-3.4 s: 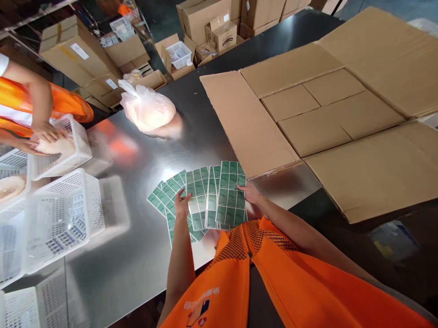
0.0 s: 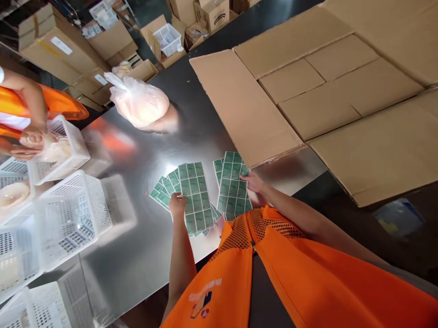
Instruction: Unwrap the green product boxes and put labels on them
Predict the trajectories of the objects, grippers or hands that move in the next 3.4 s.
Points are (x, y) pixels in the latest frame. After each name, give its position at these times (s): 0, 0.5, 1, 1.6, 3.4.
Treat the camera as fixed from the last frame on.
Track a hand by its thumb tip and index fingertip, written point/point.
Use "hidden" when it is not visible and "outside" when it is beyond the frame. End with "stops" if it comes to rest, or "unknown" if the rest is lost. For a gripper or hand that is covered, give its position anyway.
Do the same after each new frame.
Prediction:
stack of green label sheets: (233, 186) (233, 184) (231, 186) (235, 181) (184, 209)
green label sheet: (196, 197) (180, 216) (180, 216) (180, 216) hidden
green label sheet: hidden hidden (191, 197) (183, 192) hidden
left hand: (186, 190)/(183, 191) (218, 178)/(218, 182) (182, 193)/(182, 197) (204, 180)/(205, 185) (163, 214)/(158, 214)
right hand: (237, 175)/(237, 174) (239, 172)/(236, 174) (238, 174)/(236, 174) (241, 172)/(242, 171) (177, 196)/(181, 177)

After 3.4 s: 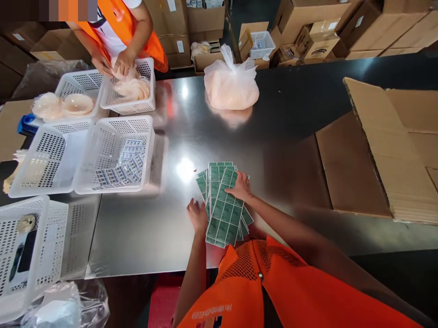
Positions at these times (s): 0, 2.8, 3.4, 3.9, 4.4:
stack of green label sheets: (225, 208) (230, 218) (255, 222) (263, 225) (266, 229)
left hand: (204, 201)/(197, 197) (215, 240)/(204, 232) (239, 229)/(236, 221) (243, 232)/(241, 226) (247, 230)/(245, 228)
right hand: (224, 191)/(234, 175) (221, 184)/(222, 179) (275, 209)/(278, 207) (293, 229)/(291, 217) (301, 218)/(298, 209)

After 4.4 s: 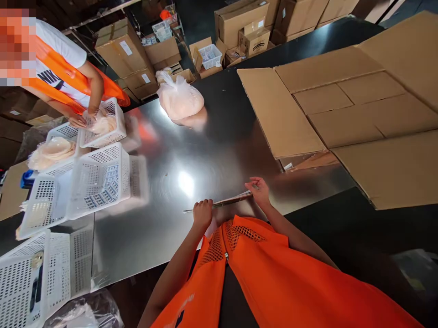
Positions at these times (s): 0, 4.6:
stack of green label sheets: (224, 200) (126, 168)
left hand: (208, 206)/(210, 206) (286, 168)/(285, 155)

